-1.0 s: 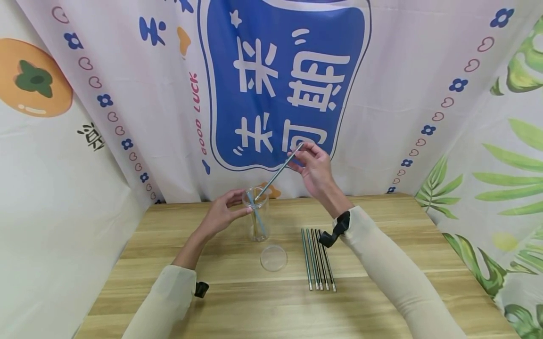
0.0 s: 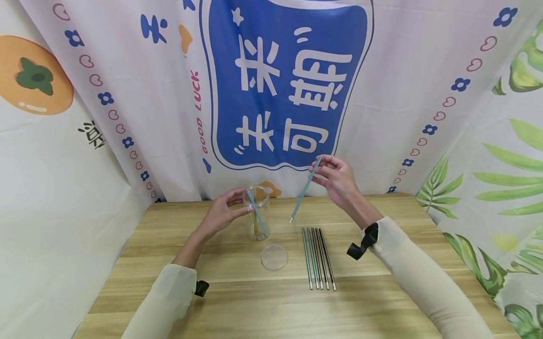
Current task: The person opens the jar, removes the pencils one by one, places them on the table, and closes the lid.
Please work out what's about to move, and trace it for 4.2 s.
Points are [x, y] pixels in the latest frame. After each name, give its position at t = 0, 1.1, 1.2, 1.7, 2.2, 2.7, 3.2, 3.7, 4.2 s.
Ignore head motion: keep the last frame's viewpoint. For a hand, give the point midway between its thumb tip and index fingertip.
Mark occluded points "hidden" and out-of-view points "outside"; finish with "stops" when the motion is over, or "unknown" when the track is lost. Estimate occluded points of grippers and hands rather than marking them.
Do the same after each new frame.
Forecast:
teal pencil: [305, 190] [328, 225] [331, 228] [337, 243] [340, 252] [337, 255] [333, 258] stops
right hand: [308, 163] [323, 197] [324, 201] [328, 215] [329, 223] [324, 228] [320, 232] stops

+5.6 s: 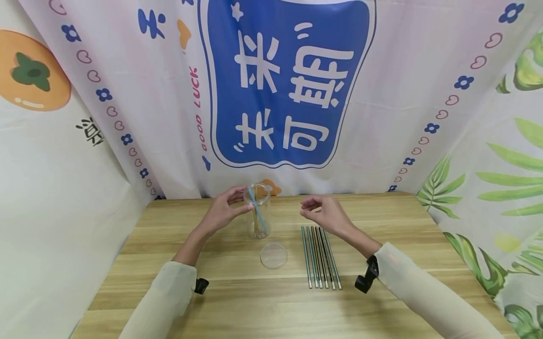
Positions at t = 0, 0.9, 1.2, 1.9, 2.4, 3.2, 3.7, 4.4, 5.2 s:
right hand: [293, 209] [269, 192] [262, 189] [252, 186] [245, 186] [244, 191] [242, 192] [242, 192] [246, 184]

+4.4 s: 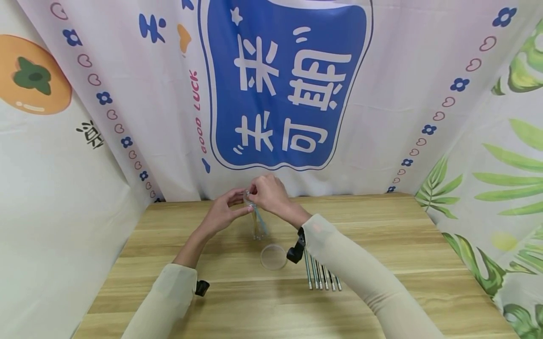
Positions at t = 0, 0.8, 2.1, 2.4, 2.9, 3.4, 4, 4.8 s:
light blue pencil: [258, 214] [257, 208] [263, 190] [266, 185] [274, 178] [286, 174] [308, 193] [326, 219]
right hand: [242, 194] [245, 185] [258, 170] [265, 165] [278, 155] [298, 147] [306, 159] [314, 185]

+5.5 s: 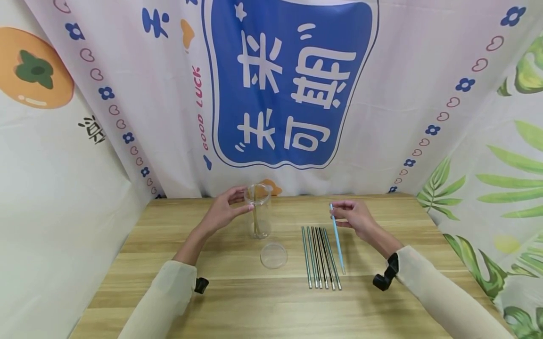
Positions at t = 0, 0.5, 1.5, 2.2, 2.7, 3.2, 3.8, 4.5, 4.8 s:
light blue pencil: [338, 239] [340, 250] [340, 257] [339, 258] stops
right hand: [323, 208] [325, 219] [325, 229] [323, 231] [322, 232] [317, 220] [299, 212] [280, 200] [271, 194]

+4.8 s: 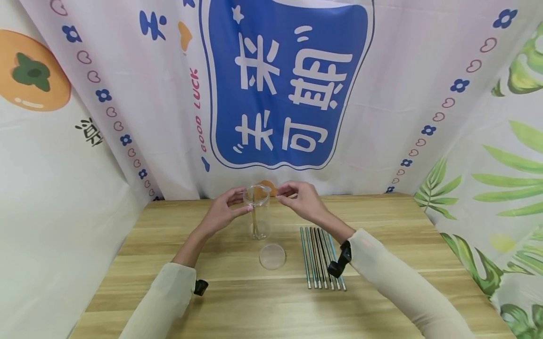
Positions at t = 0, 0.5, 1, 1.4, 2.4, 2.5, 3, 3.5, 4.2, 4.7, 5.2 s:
yellow pencil: [254, 215] [254, 215] [254, 215] [254, 215] [254, 215] [255, 215] [256, 214] [257, 214] [257, 212] [257, 205] [259, 196]
right hand: [269, 195] [256, 187] [247, 186] [244, 189] [241, 193] [241, 194] [239, 195] [239, 195] [243, 188] [248, 180] [258, 173]

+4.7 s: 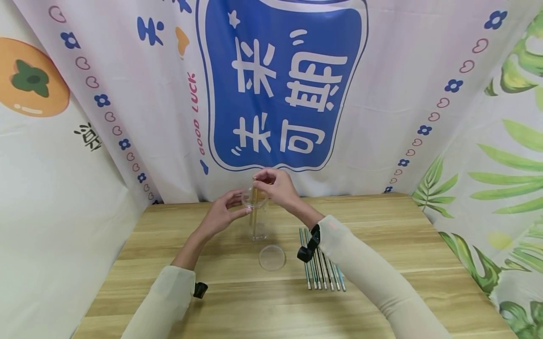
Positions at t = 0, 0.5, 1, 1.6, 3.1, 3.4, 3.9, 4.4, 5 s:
yellow pencil: [255, 206] [257, 197] [264, 187] [274, 181] [307, 180] [313, 192] [326, 210] [337, 225] [344, 244]
right hand: [246, 182] [257, 175] [266, 167] [281, 159] [313, 153] [314, 161] [321, 179] [326, 194] [331, 215]

